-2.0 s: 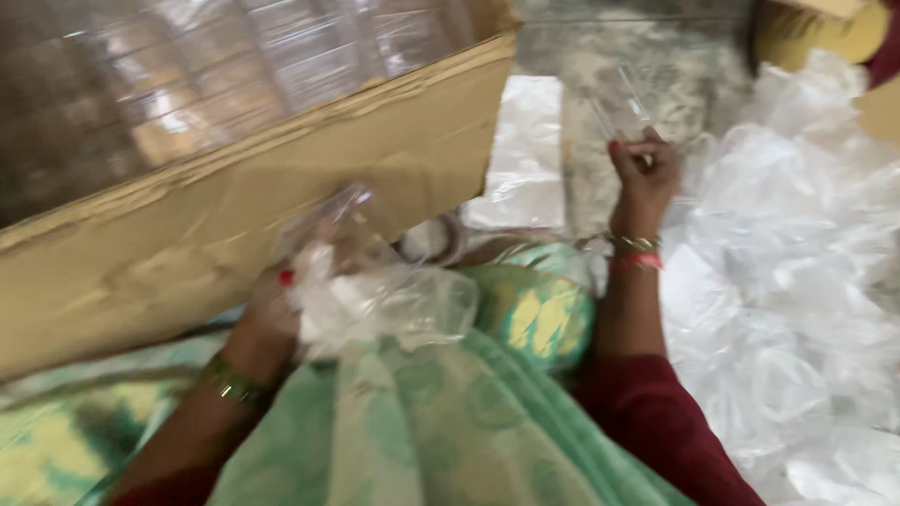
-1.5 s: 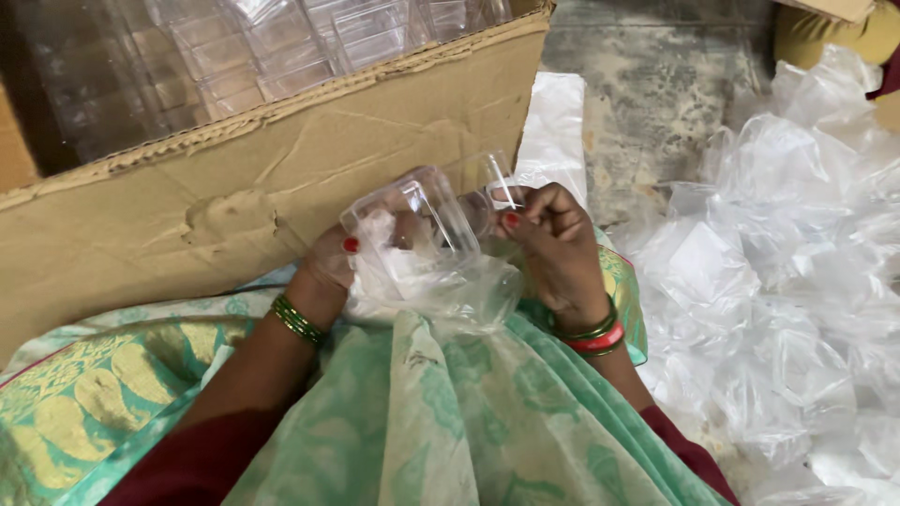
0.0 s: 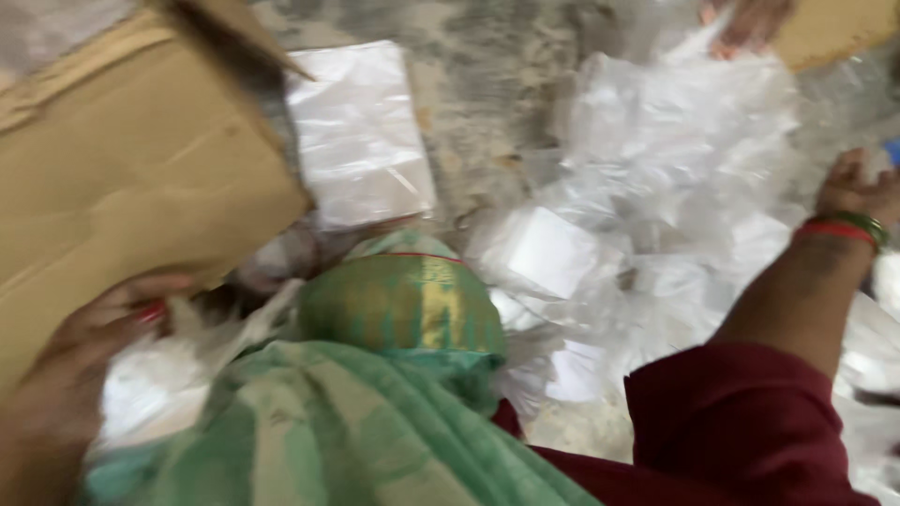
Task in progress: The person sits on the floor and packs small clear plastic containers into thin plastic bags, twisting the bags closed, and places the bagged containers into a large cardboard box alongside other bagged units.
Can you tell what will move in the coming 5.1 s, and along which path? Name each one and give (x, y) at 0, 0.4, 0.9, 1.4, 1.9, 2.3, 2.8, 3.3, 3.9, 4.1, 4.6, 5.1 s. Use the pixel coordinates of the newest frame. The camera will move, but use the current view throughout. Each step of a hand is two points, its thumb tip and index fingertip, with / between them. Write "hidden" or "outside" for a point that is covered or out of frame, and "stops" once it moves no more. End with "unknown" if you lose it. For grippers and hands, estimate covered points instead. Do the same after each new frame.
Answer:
bundle of thin white plastic bags: (152, 394) (151, 389) (67, 407) outside (93, 404) (144, 433) (144, 464) (122, 474) outside (362, 400) (394, 349) (382, 325)
small clear plastic container: hidden hidden outside outside (380, 365) (334, 418) (334, 418) (334, 418) (334, 418) (366, 401) (430, 367) (440, 293)
thin clear plastic bag: (253, 326) (238, 305) (139, 375) outside (179, 346) (215, 384) (302, 357) (232, 381) (463, 498) (514, 365) (489, 314) (481, 265)
left hand: (152, 322)/(178, 290) (166, 330)/(175, 294) (102, 389)/(92, 359) outside outside/(64, 288) (68, 327)/(129, 319) (210, 390)/(225, 375) (170, 391)/(181, 381) (277, 494)/(286, 479) (402, 313)/(395, 319) (405, 252)/(413, 256) (408, 241)/(399, 248)
right hand: outside outside (94, 166)/(69, 64) outside (466, 267)/(468, 255) (470, 269)/(472, 261) (351, 313)/(351, 278) (290, 348)/(292, 340) (474, 409)/(471, 382) (513, 309)/(517, 288) (466, 284)/(467, 268) (489, 240)/(487, 235)

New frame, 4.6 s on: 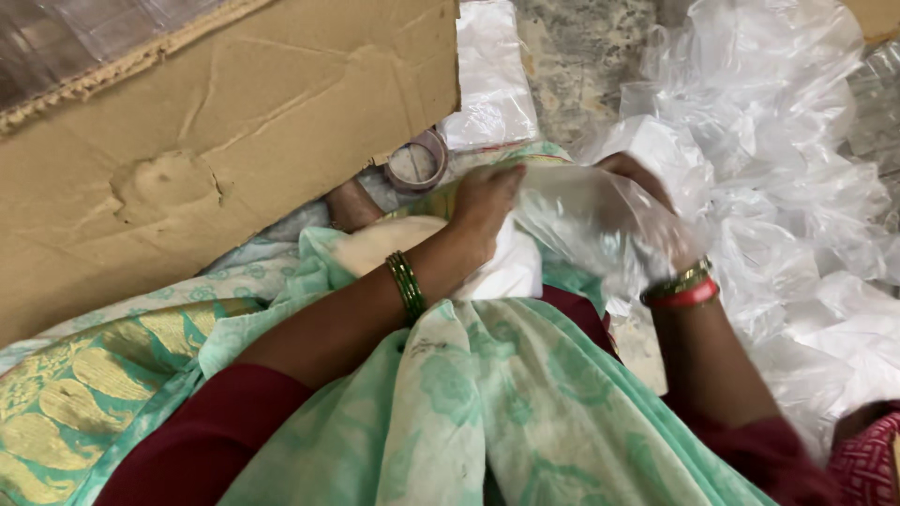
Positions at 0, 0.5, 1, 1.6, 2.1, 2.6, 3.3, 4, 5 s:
bundle of thin white plastic bags: (499, 264) (482, 251) (470, 229) (305, 171) (258, 243) (232, 190) (291, 187) (307, 226) (294, 140)
small clear plastic container: (574, 232) (557, 200) (627, 236) hidden hidden hidden hidden hidden hidden
thin clear plastic bag: (598, 222) (579, 194) (644, 249) hidden hidden hidden hidden hidden hidden
thin clear plastic bag: hidden hidden hidden hidden hidden hidden (299, 132) (305, 173) (315, 10)
left hand: (519, 173)/(523, 180) (513, 173)/(503, 181) (538, 176)/(522, 177) (185, 38)/(214, 38) (131, 156)/(168, 151) (36, 92)/(86, 82) (237, 115)/(249, 118) (235, 132)/(261, 166) (249, 8)/(242, 9)
right hand: (585, 188)/(586, 175) (591, 168)/(586, 168) (650, 201)/(624, 190) unknown

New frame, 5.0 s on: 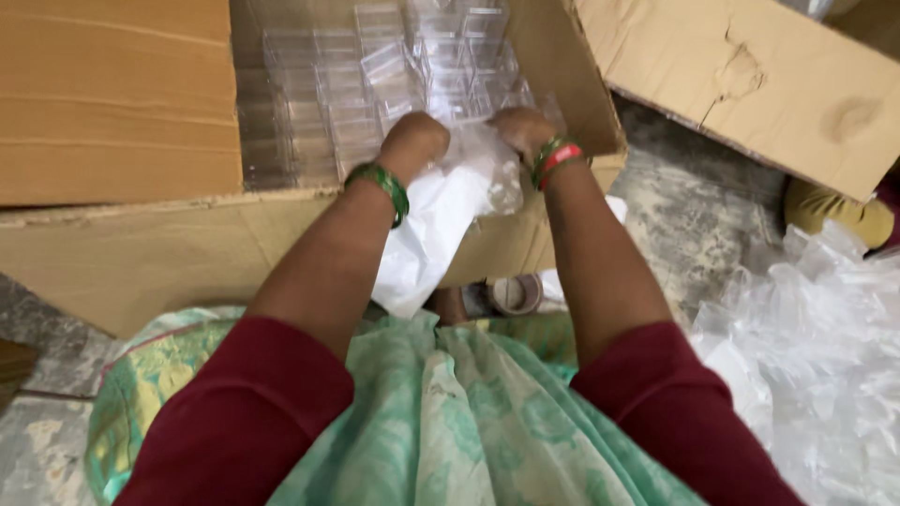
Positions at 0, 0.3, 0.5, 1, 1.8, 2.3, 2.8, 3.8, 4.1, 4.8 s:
bundle of thin white plastic bags: (422, 236) (419, 237) (523, 234) (510, 338) (558, 363) (545, 361) (386, 311) (267, 271) (279, 277) (419, 267)
small clear plastic container: (481, 148) (483, 133) (602, 149) (643, 449) (725, 487) (786, 401) hidden hidden hidden hidden
thin clear plastic bag: (485, 162) (480, 147) (601, 148) (643, 440) (735, 480) (816, 381) hidden hidden hidden hidden
small clear plastic container: hidden hidden hidden hidden hidden hidden hidden (520, 118) (495, 129) (484, 147)
left hand: (441, 144)/(435, 142) (454, 97)/(443, 113) (554, 133)/(547, 111) (620, 381)/(612, 380) (651, 367)/(639, 370) (609, 325)/(585, 328) (381, 230)/(394, 228) (361, 233)/(350, 207) (359, 218)/(346, 194) (357, 162)/(410, 155)
right hand: (485, 118)/(485, 121) (499, 78)/(500, 80) (632, 129)/(627, 114) (678, 431)/(667, 416) (629, 435)/(643, 411) (766, 411)/(775, 403) (845, 473)/(895, 503) (515, 137)/(523, 94) (475, 150)/(502, 116) (459, 245)/(467, 224)

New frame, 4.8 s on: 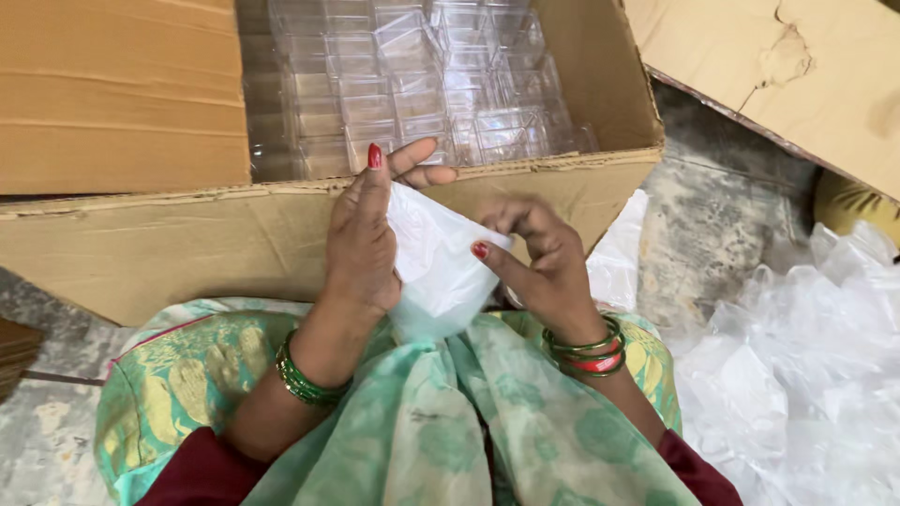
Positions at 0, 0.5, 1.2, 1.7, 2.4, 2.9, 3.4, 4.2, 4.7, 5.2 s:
bundle of thin white plastic bags: (439, 264) (476, 283) (481, 295) (469, 303) (457, 218) (458, 221) (466, 218) (492, 340) (473, 346) (433, 313)
small clear plastic container: (509, 138) (509, 138) (509, 138) (509, 138) (509, 122) (510, 124) (513, 126) (627, 421) (624, 398) (614, 389)
thin clear plastic bag: hidden hidden (508, 263) (513, 293) (516, 128) (512, 142) (519, 143) (624, 411) (567, 362) (552, 277)
left hand: (378, 152)/(432, 143) (476, 234)/(475, 231) (468, 225)/(476, 232) (466, 224)/(477, 258) (482, 92)/(472, 107) (480, 104)/(476, 116) (482, 109)/(475, 128) (609, 375)/(589, 381) (536, 321)/(539, 322) (536, 300)/(526, 261)
right hand: (481, 241)/(491, 219) (540, 231)/(545, 235) (553, 228)/(549, 241) (543, 271)/(540, 280) (514, 98)/(514, 80) (506, 89)/(497, 80) (518, 120)/(505, 106) (669, 414)/(656, 379) (591, 412)/(621, 348) (590, 419)/(629, 355)

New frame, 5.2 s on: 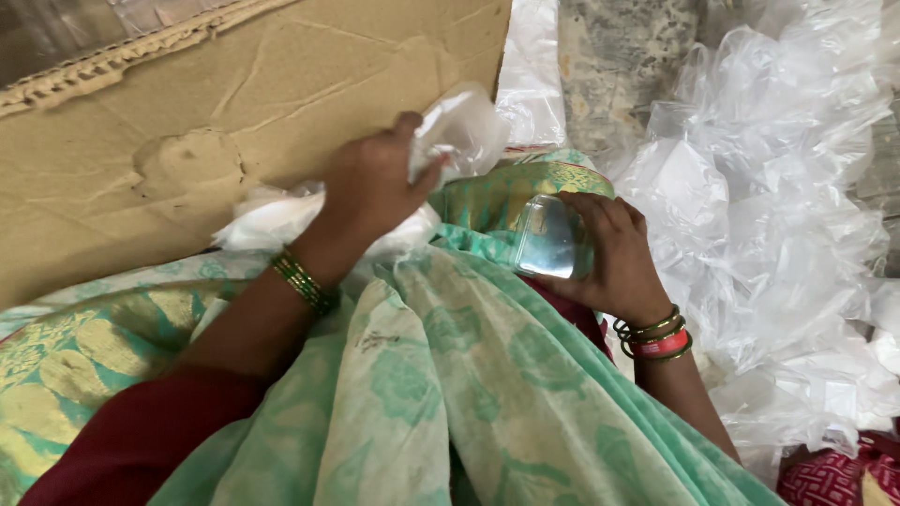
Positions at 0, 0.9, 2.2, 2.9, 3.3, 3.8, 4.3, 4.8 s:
bundle of thin white plastic bags: (330, 225) (386, 202) (386, 202) (410, 272) (420, 296) (455, 250) (454, 238) (465, 245)
small clear plastic container: (554, 239) (565, 231) (534, 230) (558, 262) (557, 251) (568, 262) (565, 257) (595, 251)
thin clear plastic bag: (458, 136) hidden hidden (532, 219) (620, 315) (668, 253) (595, 226) (648, 253)
left hand: (447, 170)/(423, 126) (533, 278)/(545, 181) (512, 266)/(523, 180) (505, 212)/(549, 172) (496, 239)/(513, 205) (563, 222)/(540, 212) (533, 190)/(514, 189) (567, 211)/(568, 222)
right hand: (539, 276)/(564, 198) (558, 276)/(581, 194) (520, 261)/(545, 190) (645, 180)/(600, 105) (583, 250)/(545, 257) (679, 252)/(671, 235) (611, 233)/(602, 227) (654, 255)/(659, 237)

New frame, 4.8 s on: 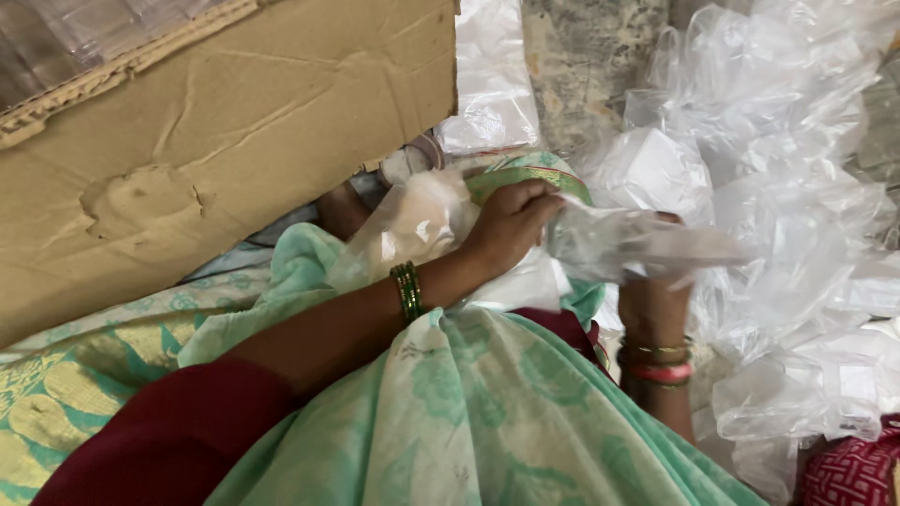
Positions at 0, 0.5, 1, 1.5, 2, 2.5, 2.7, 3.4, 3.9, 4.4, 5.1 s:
bundle of thin white plastic bags: (450, 253) (442, 255) (410, 221) (409, 236) (373, 236) (87, 248) outside outside outside stops
small clear plastic container: (584, 246) (577, 265) (570, 314) (708, 263) (680, 290) hidden hidden hidden hidden hidden hidden
thin clear plastic bag: (640, 243) (602, 250) (559, 303) (730, 241) (684, 281) hidden hidden hidden hidden hidden hidden
small clear plastic container: hidden hidden hidden hidden hidden hidden hidden outside outside outside (229, 146)
small clear plastic container: hidden hidden hidden hidden hidden hidden hidden hidden hidden outside (201, 56)
left hand: (550, 208)/(553, 219) (540, 221)/(527, 229) (543, 201)/(522, 214) (488, 186)/(479, 187) (385, 145)/(374, 171) unknown
right hand: (646, 245)/(649, 225) (598, 271)/(590, 251) (589, 275)/(573, 259) (707, 299)/(680, 265) (712, 300)/(705, 334) outside outside (200, 0)/outside outside outside (217, 108)/outside

